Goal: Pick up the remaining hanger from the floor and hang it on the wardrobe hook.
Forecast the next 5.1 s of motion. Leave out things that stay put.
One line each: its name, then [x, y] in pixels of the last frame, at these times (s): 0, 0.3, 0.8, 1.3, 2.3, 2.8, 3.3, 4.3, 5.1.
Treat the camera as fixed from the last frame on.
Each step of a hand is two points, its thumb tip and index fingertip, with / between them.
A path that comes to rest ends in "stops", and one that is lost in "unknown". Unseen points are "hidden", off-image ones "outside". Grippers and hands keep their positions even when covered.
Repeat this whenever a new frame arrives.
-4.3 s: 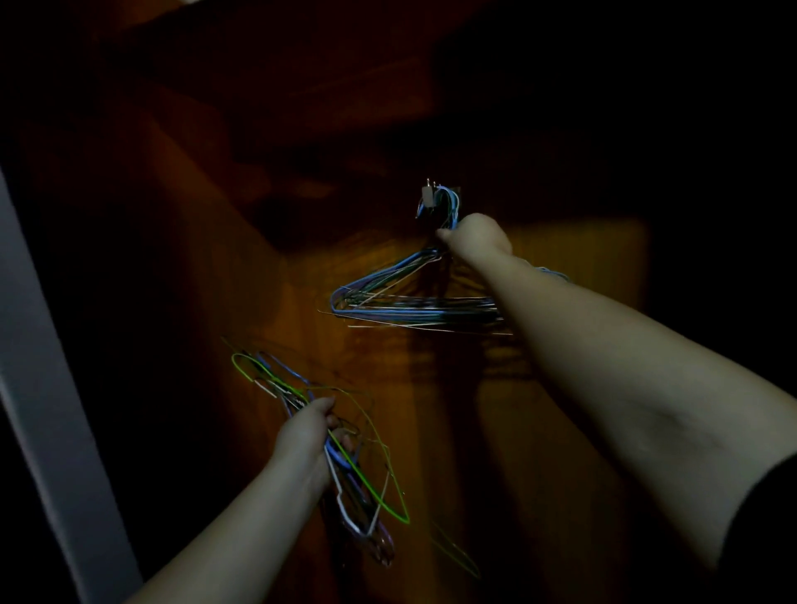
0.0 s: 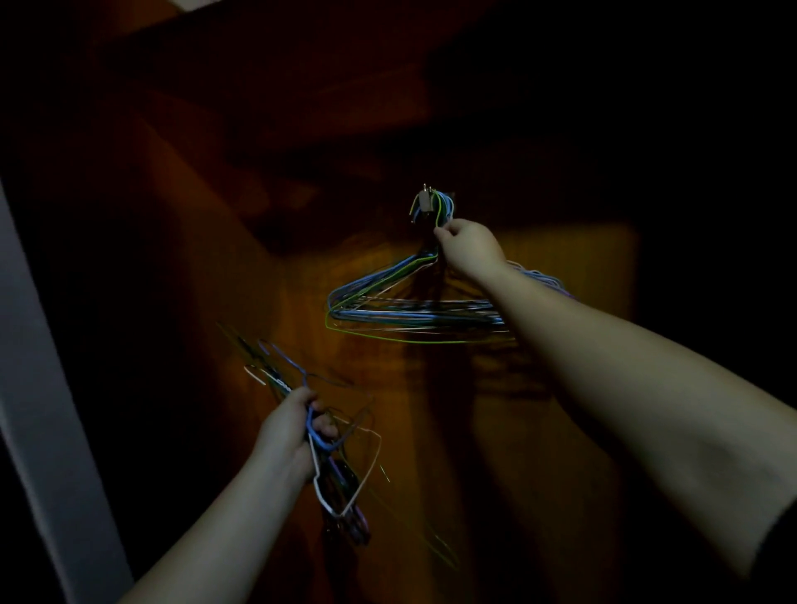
bunch of assorted hangers: [315, 438] [312, 440] [319, 440] [308, 453] [277, 539] [260, 587] [294, 480] [309, 431] [320, 433]
lime green hanger: [438, 305] [456, 303] [445, 303] stops
blue hanger: [316, 411] [316, 412] [322, 413] [313, 428] [319, 539] [427, 444] [480, 360] [433, 273] [438, 289]
white wire hanger: [334, 451] [337, 452] [339, 450] [328, 474] [291, 568] outside [311, 501] [322, 443] [337, 452]
left hand: [316, 391]/[313, 401] [320, 395]/[314, 405] [325, 395]/[320, 403] [316, 405]/[309, 417] unknown
right hand: [438, 226]/[437, 233] [444, 227]/[447, 232] [447, 227]/[461, 233] [446, 229]/[466, 240] [319, 427]/[339, 452] [420, 374]/[420, 392] [481, 300]/[489, 313] [457, 215]/[458, 229] [441, 230]/[441, 242]

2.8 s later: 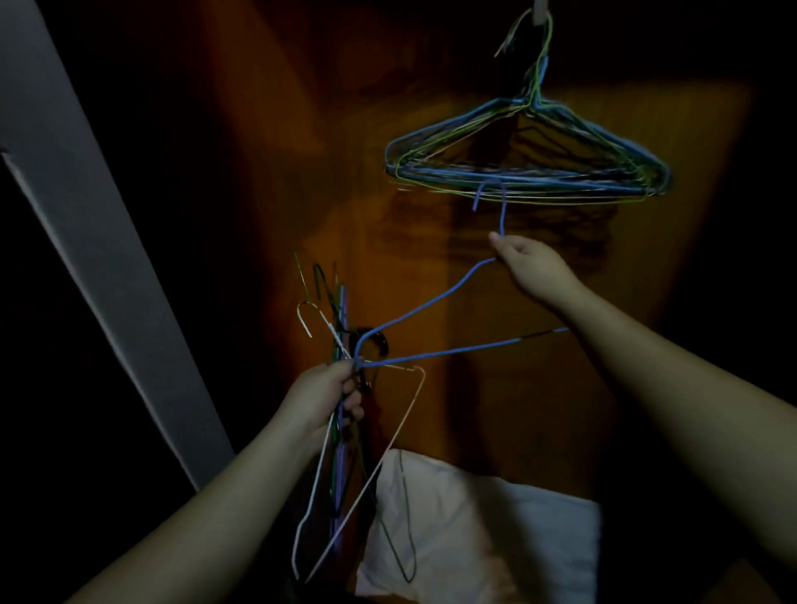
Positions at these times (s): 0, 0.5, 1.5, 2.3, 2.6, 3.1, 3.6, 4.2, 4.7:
bunch of assorted hangers: [341, 405] [364, 324] [380, 281] [390, 284] [388, 287] [391, 297] [382, 315] [365, 399] [366, 432]
blue hanger: [488, 305] [562, 222] [519, 122] [519, 144] [524, 149] [539, 151] [527, 154] stops
thin olive wire hanger: [389, 473] hidden hidden hidden hidden hidden hidden [404, 457] [397, 483]
white wire hanger: [352, 430] [380, 343] [393, 293] [407, 302] [404, 305] [409, 313] [402, 332] [372, 418] [380, 446]
purple hanger: [341, 417] hidden hidden hidden hidden [398, 315] [387, 330] [370, 411] [373, 439]
left hand: [357, 360]/[353, 377] [380, 277]/[377, 281] [383, 238]/[382, 239] [401, 245]/[400, 244] [398, 246]/[398, 244] [402, 256]/[402, 252] [400, 266]/[398, 268] [350, 309]/[388, 348] [366, 340]/[390, 380]
right hand: [493, 235]/[486, 256] [580, 153]/[581, 171] [564, 43]/[558, 66] [538, 65]/[531, 84] [536, 71]/[531, 95] [543, 70]/[551, 89] [542, 72]/[567, 69] [440, 318]/[437, 324] [449, 371]/[450, 362]

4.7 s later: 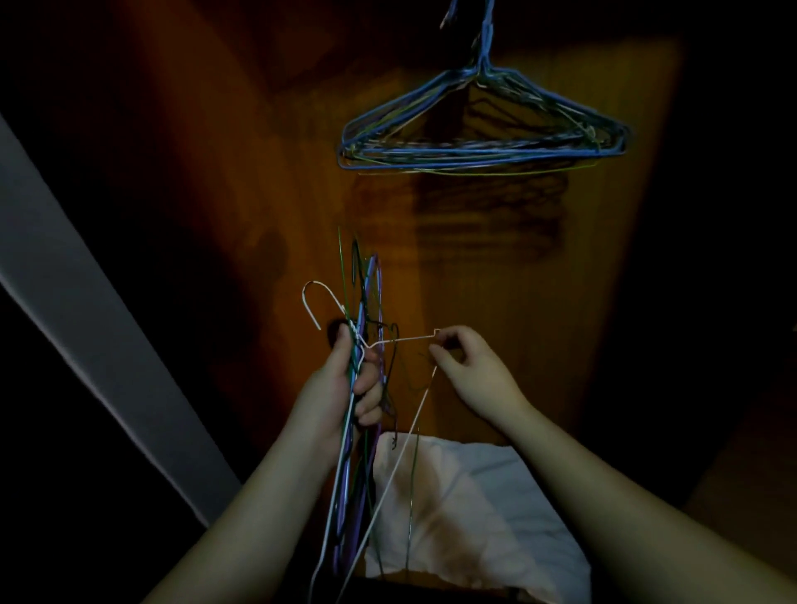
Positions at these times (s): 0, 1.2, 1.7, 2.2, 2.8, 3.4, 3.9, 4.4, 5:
bunch of assorted hangers: [361, 411] [385, 435] [377, 436] [377, 441] [367, 450] [347, 444] [342, 427] [363, 414] [368, 422]
thin olive wire hanger: [398, 455] [403, 428] [415, 417] [422, 347] [475, 295] [462, 321] [457, 327] [479, 368] [520, 346]
white wire hanger: [376, 423] [399, 455] [405, 463] [394, 454] [386, 464] [377, 463] [383, 427] [395, 435] [387, 443]
left hand: [349, 321]/[378, 357] [385, 350]/[397, 393] [393, 379]/[394, 396] [385, 385]/[393, 397] [376, 405]/[385, 411] [365, 419]/[366, 412] [362, 397]/[357, 393] [385, 407]/[381, 401] [370, 375]/[384, 383]
right hand: [433, 343]/[433, 335] [371, 302]/[397, 275] [372, 301]/[389, 275] [409, 226]/[410, 210] [543, 191]/[531, 172] [575, 265]/[581, 268] [534, 317]/[583, 323] [449, 328]/[438, 340] [499, 297]/[496, 317]

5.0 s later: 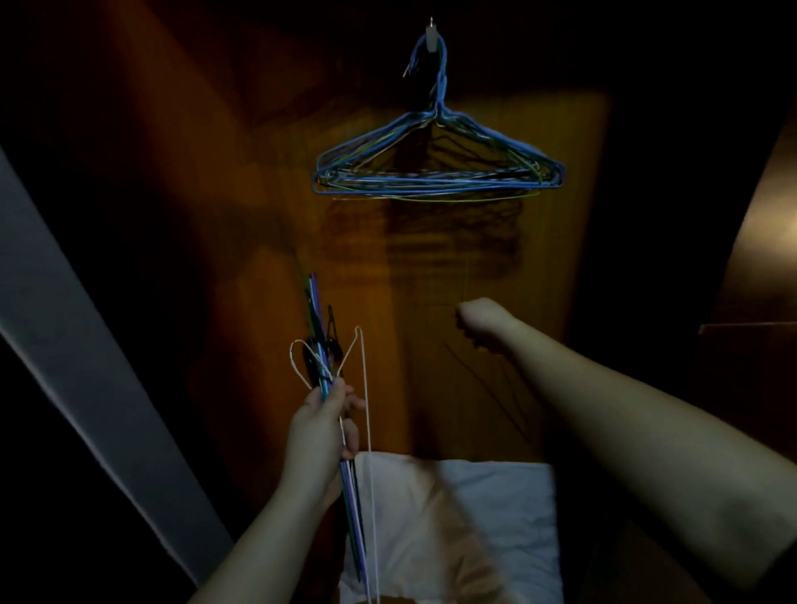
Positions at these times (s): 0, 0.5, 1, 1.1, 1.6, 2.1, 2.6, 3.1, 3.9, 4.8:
bunch of assorted hangers: [337, 423] [333, 356] [337, 270] [335, 260] [343, 252] [348, 257] [349, 269] [360, 279] [368, 293] [340, 296]
thin olive wire hanger: [479, 355] [488, 260] [481, 169] [480, 153] [455, 145] [450, 163] [447, 163] hidden hidden hidden
white wire hanger: [355, 442] [343, 376] [342, 288] [340, 278] [346, 271] [353, 275] [353, 289] [374, 298] [393, 318] [450, 284]
black wire hanger: hidden hidden hidden hidden hidden hidden hidden [367, 275] [375, 284] [334, 285]
purple hanger: [340, 423] [336, 360] [339, 270] [338, 260] [346, 253] [352, 259] [353, 271] [366, 280] [379, 299] [349, 293]
left hand: [339, 380]/[352, 387] [330, 306]/[339, 305] [325, 216]/[336, 212] [323, 206]/[334, 203] [330, 200]/[341, 198] [337, 207]/[348, 205] [342, 219]/[350, 214] [352, 228]/[362, 223] [365, 235]/[376, 230] [321, 244]/[335, 240]
right hand: [460, 310]/[456, 328] [475, 213]/[475, 215] [475, 112]/[479, 123] [474, 93]/[476, 106] [446, 70]/[445, 79] [445, 90]/[446, 104] [448, 91]/[460, 76] [333, 215]/[345, 238] [356, 225]/[353, 231] [402, 202]/[394, 209]

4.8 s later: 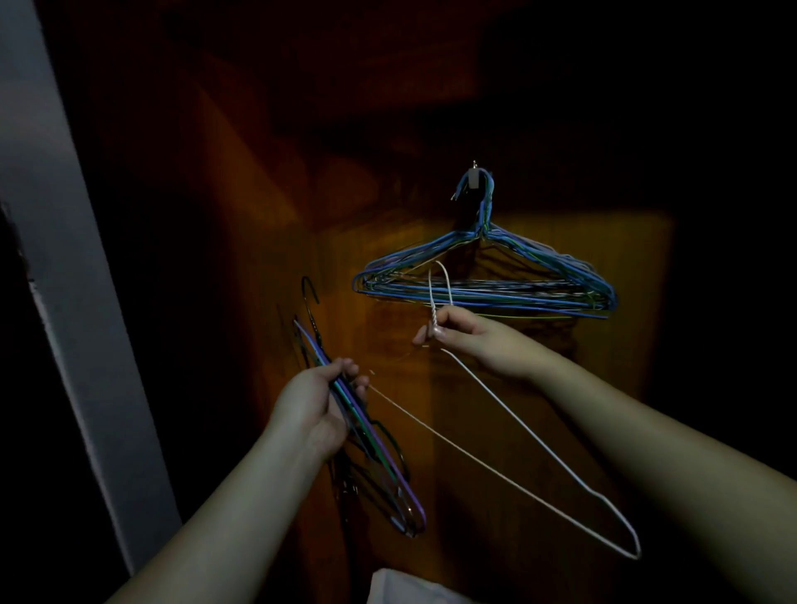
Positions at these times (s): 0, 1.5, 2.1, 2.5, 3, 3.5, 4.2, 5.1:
bunch of assorted hangers: [355, 423] [383, 373] [385, 378] [386, 386] [386, 389] [369, 421] [334, 556] [329, 493]
white wire hanger: [479, 417] [514, 250] [492, 267] [484, 271] [478, 277] stops
black wire hanger: [351, 411] [376, 360] [377, 365] [379, 372] [378, 376] [367, 402] [365, 526] [492, 400]
purple hanger: [365, 421] [391, 371] [391, 376] [392, 385] [391, 389] [374, 424] [342, 564] [332, 498]
left hand: [345, 365]/[357, 364] [374, 312]/[387, 312] [377, 321]/[390, 319] [379, 329]/[392, 328] [380, 332]/[393, 332] [371, 360]/[383, 361] [359, 499]/[378, 502] [345, 429]/[360, 431]
right hand: [430, 329]/[422, 336] [504, 179]/[509, 184] [482, 202]/[482, 208] [484, 210]/[487, 216] [483, 209]/[491, 219] [468, 232]/[478, 238] [365, 444]/[367, 451] [494, 333]/[490, 346]

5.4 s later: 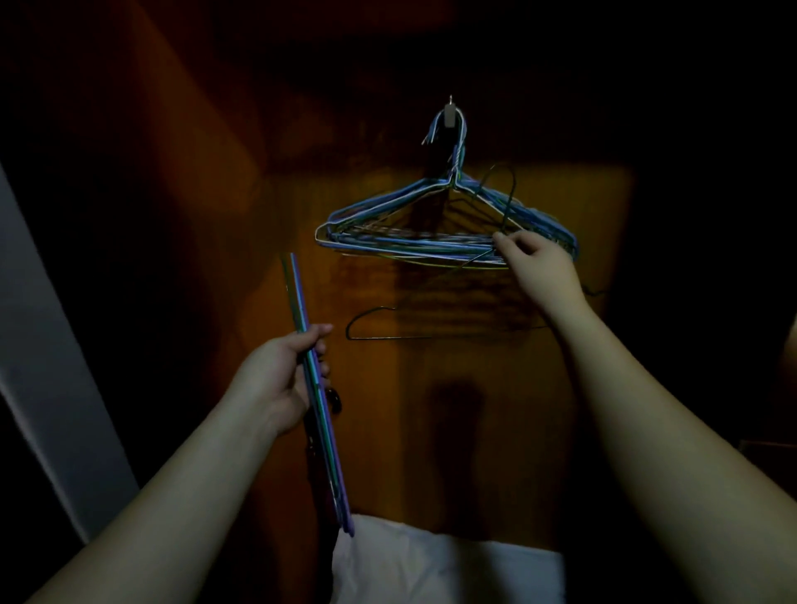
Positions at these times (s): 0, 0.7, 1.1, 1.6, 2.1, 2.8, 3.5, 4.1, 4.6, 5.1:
bunch of assorted hangers: [318, 392] [347, 327] [345, 327] [336, 336] [329, 342] [316, 379] [293, 510] [314, 539] [305, 520] [297, 516]
black wire hanger: [496, 296] [475, 197] [469, 219] [463, 231] [456, 228] [455, 235] stops
purple hanger: [321, 394] [352, 327] [348, 327] [340, 336] [333, 342] [319, 382] [309, 501] [333, 532] [358, 553] outside
left hand: [321, 331]/[338, 331] [343, 266]/[361, 264] [340, 268]/[356, 265] [330, 278]/[345, 276] [323, 283]/[338, 282] [319, 317]/[336, 317] [294, 490]/[318, 473] [290, 538]/[316, 530] [271, 543]/[297, 546] [264, 511]/[282, 525]
right hand: [498, 232]/[492, 248] [481, 119]/[484, 138] [462, 149]/[465, 167] [452, 162]/[459, 180] [449, 162]/[463, 172] [415, 198]/[429, 208] [343, 484]/[330, 507] [376, 523]/[381, 522] [411, 520]/[399, 519] [425, 537]/[410, 529]

